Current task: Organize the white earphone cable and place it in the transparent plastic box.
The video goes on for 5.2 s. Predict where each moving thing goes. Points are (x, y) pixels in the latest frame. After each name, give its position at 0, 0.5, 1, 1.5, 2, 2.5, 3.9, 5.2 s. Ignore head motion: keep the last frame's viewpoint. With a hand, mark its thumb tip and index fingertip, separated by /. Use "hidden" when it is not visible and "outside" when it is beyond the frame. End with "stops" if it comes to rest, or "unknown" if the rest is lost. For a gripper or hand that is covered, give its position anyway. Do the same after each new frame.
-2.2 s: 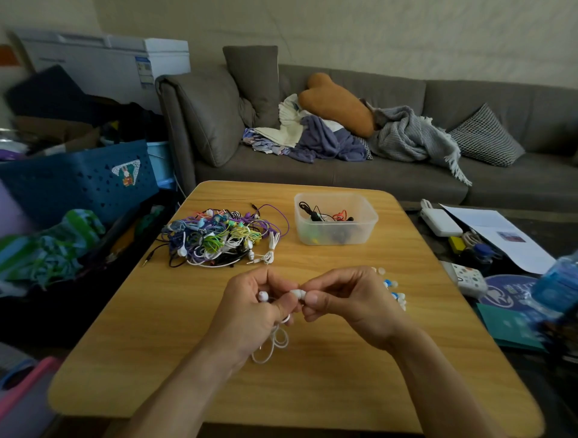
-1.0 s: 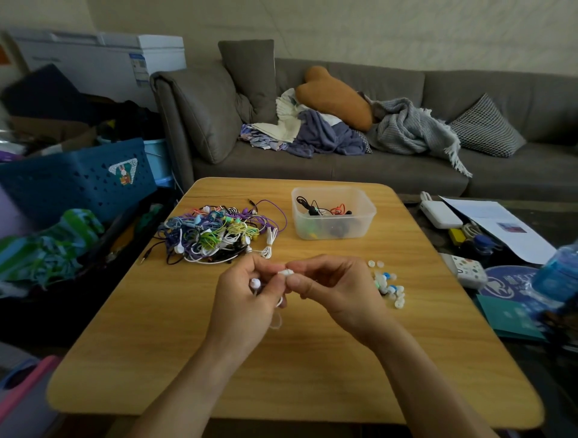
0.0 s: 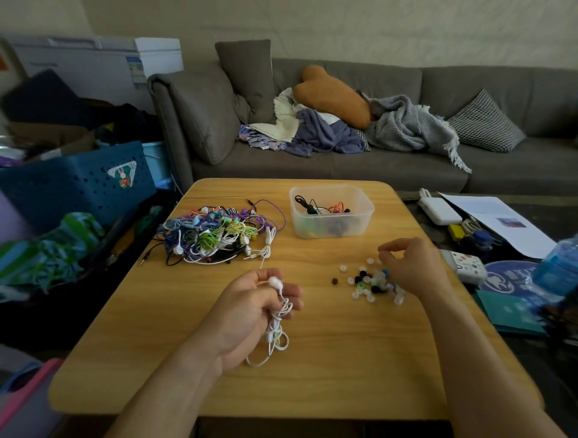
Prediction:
white wired earphones: (275, 321) (275, 323) (289, 326) (276, 322) (272, 304) (271, 281) (267, 303) (263, 287)
left hand: (276, 309)/(287, 278) (274, 307)/(287, 273) (292, 293)/(300, 277) (298, 290)/(297, 277) (291, 277)/(287, 265) (287, 275)/(281, 269) (283, 282)/(280, 272) (271, 272)/(273, 268)
right hand: (382, 251)/(378, 253) (377, 235)/(374, 236) (273, 288)/(276, 281) (288, 271)/(288, 274) (307, 269)/(300, 259) (293, 276)/(287, 268) (288, 279)/(287, 274) (278, 277)/(276, 269)

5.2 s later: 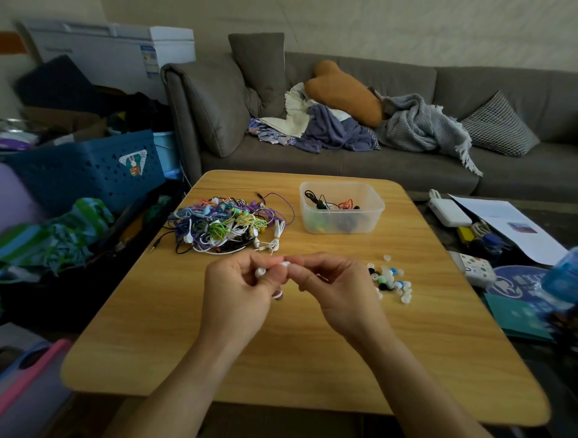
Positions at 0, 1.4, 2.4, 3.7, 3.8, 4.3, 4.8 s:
white wired earphones: (275, 278) (297, 319) (358, 195) (357, 200) stops
white wired earphones: (275, 236) (275, 236) (275, 236) (316, 259) (312, 257) (286, 267) (289, 304)
left hand: (283, 264)/(285, 259) (308, 270)/(313, 266) (252, 234)/(252, 221) (292, 238)/(336, 279) (288, 238)/(330, 267) (277, 241)/(289, 235) (301, 248)/(312, 244)
right hand: (289, 269)/(287, 261) (289, 280)/(281, 266) (361, 179)/(356, 175) (305, 260)/(308, 252) (302, 259)/(299, 243) (286, 283)/(280, 255) (308, 251)/(304, 248)

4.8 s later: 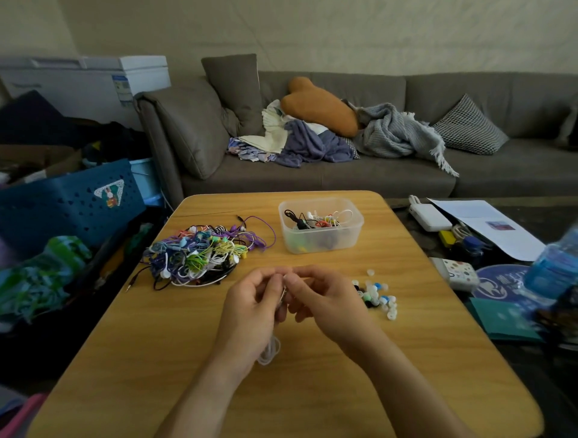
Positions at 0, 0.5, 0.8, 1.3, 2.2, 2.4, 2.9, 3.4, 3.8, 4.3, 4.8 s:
white wired earphones: (272, 336) (273, 337) (273, 337) (285, 345) (286, 330) (285, 331) (284, 339) (290, 358) (296, 305) (284, 294) (276, 347)
translucent white ear tip: hidden hidden hidden hidden (305, 274) (303, 277) (300, 287) (301, 298) (301, 289) (288, 279) (278, 289)
left hand: (279, 275)/(291, 270) (287, 280)/(300, 283) (291, 284)/(297, 280) (304, 301)/(309, 286) (295, 281)/(297, 266) (293, 281)/(298, 273) (293, 291)/(298, 285) (296, 315)/(295, 306) (293, 286)/(290, 291) (279, 276)/(278, 285) (276, 302)/(279, 295)
right hand: (286, 278)/(283, 275) (290, 289)/(291, 286) (292, 296)/(291, 285) (379, 266)/(382, 261) (312, 275)/(307, 272) (308, 279)/(304, 271) (306, 292)/(303, 284) (306, 301)/(302, 295) (304, 303)/(299, 292) (287, 288)/(283, 293) (283, 289)/(280, 281)

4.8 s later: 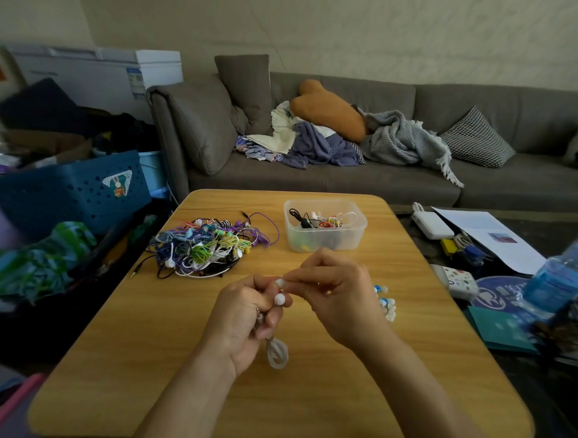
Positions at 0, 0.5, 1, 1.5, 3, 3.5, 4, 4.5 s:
white wired earphones: (275, 339) (279, 310) (289, 290) (279, 317) (292, 325) stops
translucent white ear tip: (281, 283) (295, 275) (294, 277) (291, 269) hidden hidden hidden hidden
left hand: (277, 296)/(281, 289) (283, 276)/(287, 275) (284, 273)/(286, 279) (281, 274)/(288, 268) (303, 294)/(302, 281) (304, 297)/(304, 288) (308, 303)/(305, 291) (312, 284)/(307, 270)
right hand: (285, 283)/(283, 275) (306, 273)/(296, 264) (301, 284)/(293, 278) (316, 274)/(313, 262) (354, 275)/(354, 265) (379, 281)/(367, 279) (371, 278)/(368, 282) (333, 274)/(328, 266)

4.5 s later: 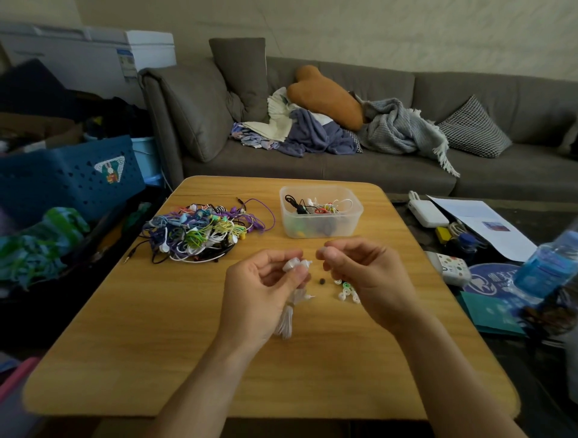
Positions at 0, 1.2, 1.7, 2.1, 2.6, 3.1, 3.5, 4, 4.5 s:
white wired earphones: (288, 307) (285, 308) (283, 292) (286, 301) (292, 338) (279, 315) (271, 261) (278, 301) (352, 179)
left hand: (307, 267)/(302, 254) (284, 262)/(288, 250) (272, 250)/(275, 237) (279, 257)/(283, 249) (292, 281)/(296, 280) (276, 259)/(278, 257) (276, 255)/(283, 240) (251, 257)/(257, 253) (255, 237)/(263, 237)
right hand: (328, 256)/(323, 250) (291, 261)/(291, 257) (299, 248)/(279, 234) (283, 276)/(287, 234) (296, 269)/(291, 268) (277, 254)/(272, 257) (296, 244)/(276, 257) (265, 303)/(267, 274) (324, 185)/(316, 186)

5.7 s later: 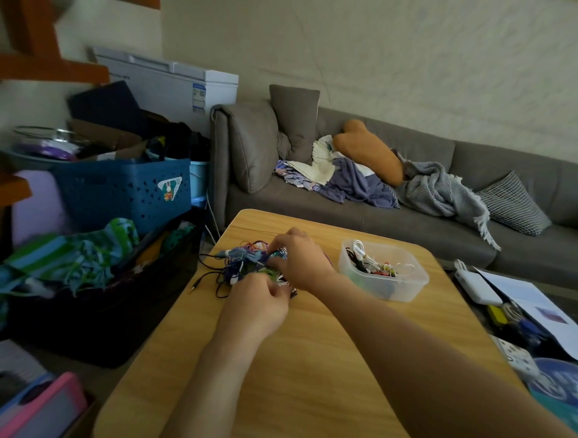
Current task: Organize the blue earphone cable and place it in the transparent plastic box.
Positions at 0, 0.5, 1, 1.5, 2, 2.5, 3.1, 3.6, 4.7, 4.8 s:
dark blue wired earphones: (246, 259) (305, 250) (388, 329) (383, 344) (365, 340) (374, 366) (378, 391) (387, 391) (402, 394) (401, 396)
left hand: (286, 281)/(280, 301) (289, 260)/(278, 239) (350, 315)/(343, 289) (369, 345)/(360, 349) (337, 333)/(335, 313) (373, 352)/(368, 341) (391, 368)/(383, 337) (386, 360)/(385, 333) (383, 338)/(397, 322) (379, 345)/(395, 331)
right hand: (270, 255)/(269, 247) (336, 229)/(325, 217) (398, 277)/(382, 272) (406, 293)/(377, 293) (364, 346)/(355, 334) (372, 373)/(367, 343) (399, 356)/(384, 339) (399, 355)/(383, 344) (401, 345)/(381, 335) (394, 354)/(379, 337)

